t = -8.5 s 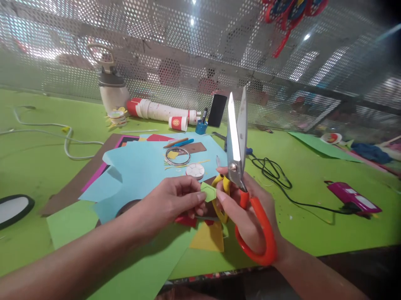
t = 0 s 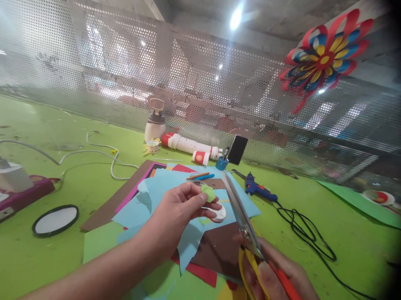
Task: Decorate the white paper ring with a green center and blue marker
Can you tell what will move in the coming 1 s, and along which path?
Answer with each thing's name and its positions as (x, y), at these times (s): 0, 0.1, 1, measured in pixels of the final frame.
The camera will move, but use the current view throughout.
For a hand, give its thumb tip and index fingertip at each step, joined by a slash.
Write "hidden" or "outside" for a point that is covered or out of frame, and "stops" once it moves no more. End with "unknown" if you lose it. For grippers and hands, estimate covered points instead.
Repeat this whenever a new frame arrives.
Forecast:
scissors with orange and yellow handles: hidden (255, 235) (268, 243)
small green paper piece: (209, 194) (213, 200) (239, 250)
left hand: (214, 193)/(205, 200) (218, 201)/(210, 207) (252, 259)/(237, 262)

